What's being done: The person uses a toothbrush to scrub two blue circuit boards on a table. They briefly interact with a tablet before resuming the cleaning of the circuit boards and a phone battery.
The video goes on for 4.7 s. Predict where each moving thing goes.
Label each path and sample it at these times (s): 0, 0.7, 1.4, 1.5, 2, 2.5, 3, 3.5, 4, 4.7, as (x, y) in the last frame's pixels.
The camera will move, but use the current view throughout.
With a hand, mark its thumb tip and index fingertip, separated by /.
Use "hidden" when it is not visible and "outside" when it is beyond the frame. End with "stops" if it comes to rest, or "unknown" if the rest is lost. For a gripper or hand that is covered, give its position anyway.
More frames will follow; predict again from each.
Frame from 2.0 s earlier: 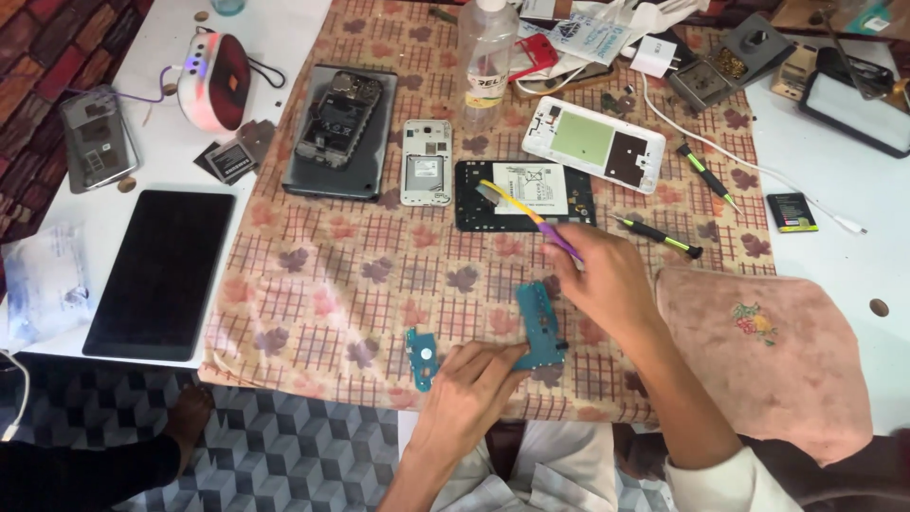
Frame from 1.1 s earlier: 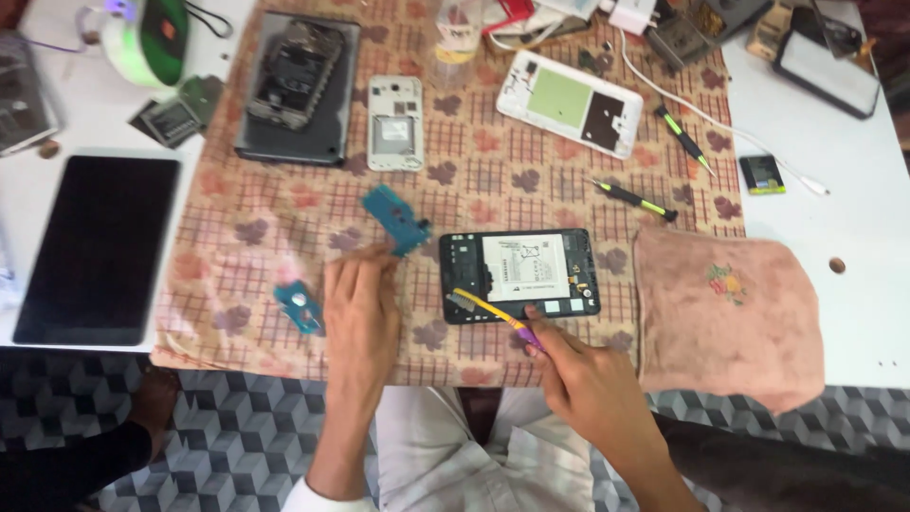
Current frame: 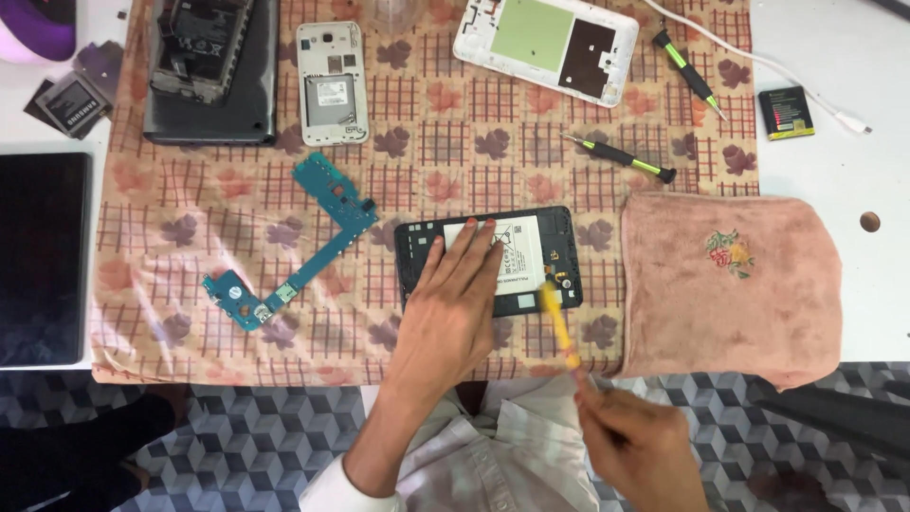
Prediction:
yellow and purple toothbrush: (564, 338) (570, 309) (566, 279) (574, 294) (571, 264) (588, 274) (589, 270) (601, 326) (671, 284) (455, 259)
blue L-shaped circuit board: (318, 262) (318, 262) (318, 262) (318, 262) (318, 262) (318, 262) (318, 262) (318, 262) (318, 274) (364, 305)
left hand: (487, 294)/(498, 247) (513, 289)/(513, 248) (515, 295)/(516, 251) (516, 293)/(517, 251) (517, 294)/(518, 250) (519, 293)/(519, 251) (516, 291)/(516, 248) (401, 289)/(384, 245) (291, 303)/(299, 265) (341, 347)/(347, 283)
right hand: (584, 403)/(586, 399) (581, 365)/(581, 337) (576, 345)/(573, 310) (576, 342)/(573, 308) (583, 330)/(580, 294) (598, 326)/(595, 302) (608, 342)/(604, 325) (617, 387)/(616, 353) (667, 338)/(655, 309) (435, 299)/(487, 249)

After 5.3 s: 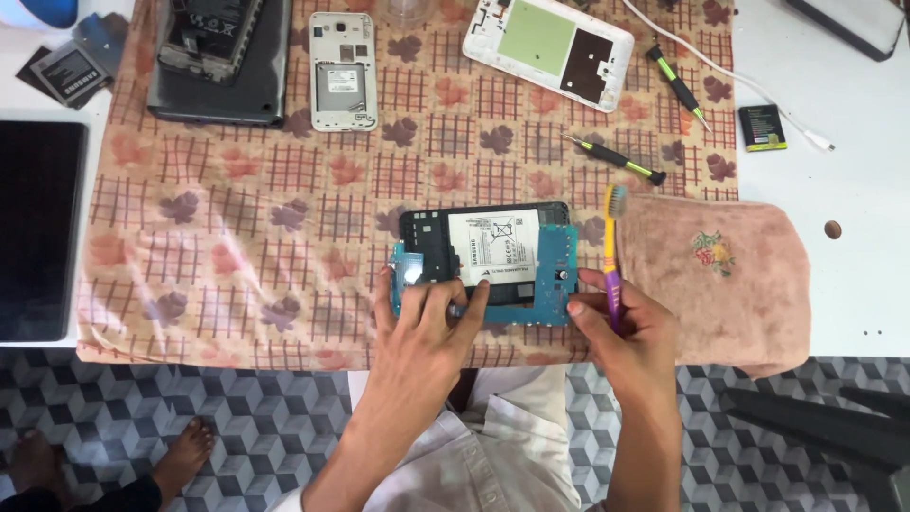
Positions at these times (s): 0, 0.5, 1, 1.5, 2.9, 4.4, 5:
yellow and purple toothbrush: (610, 259) (624, 235) (647, 231) (686, 294) (633, 250) (556, 254) (559, 253)
blue L-shaped circuit board: (505, 314) (491, 312) (500, 308) (567, 300) (499, 293) (504, 287) (507, 294)
left hand: (455, 340)/(480, 285) (360, 311)/(356, 268) (400, 315)/(397, 271) (573, 305)/(575, 209) (444, 311)/(425, 272) (475, 302)/(440, 242) (454, 305)/(422, 233)
right hand: (579, 309)/(587, 278) (584, 287)/(591, 260) (599, 283)/(608, 259) (621, 350)/(662, 295) (575, 279)/(592, 252) (577, 286)/(585, 278) (579, 291)/(575, 249)

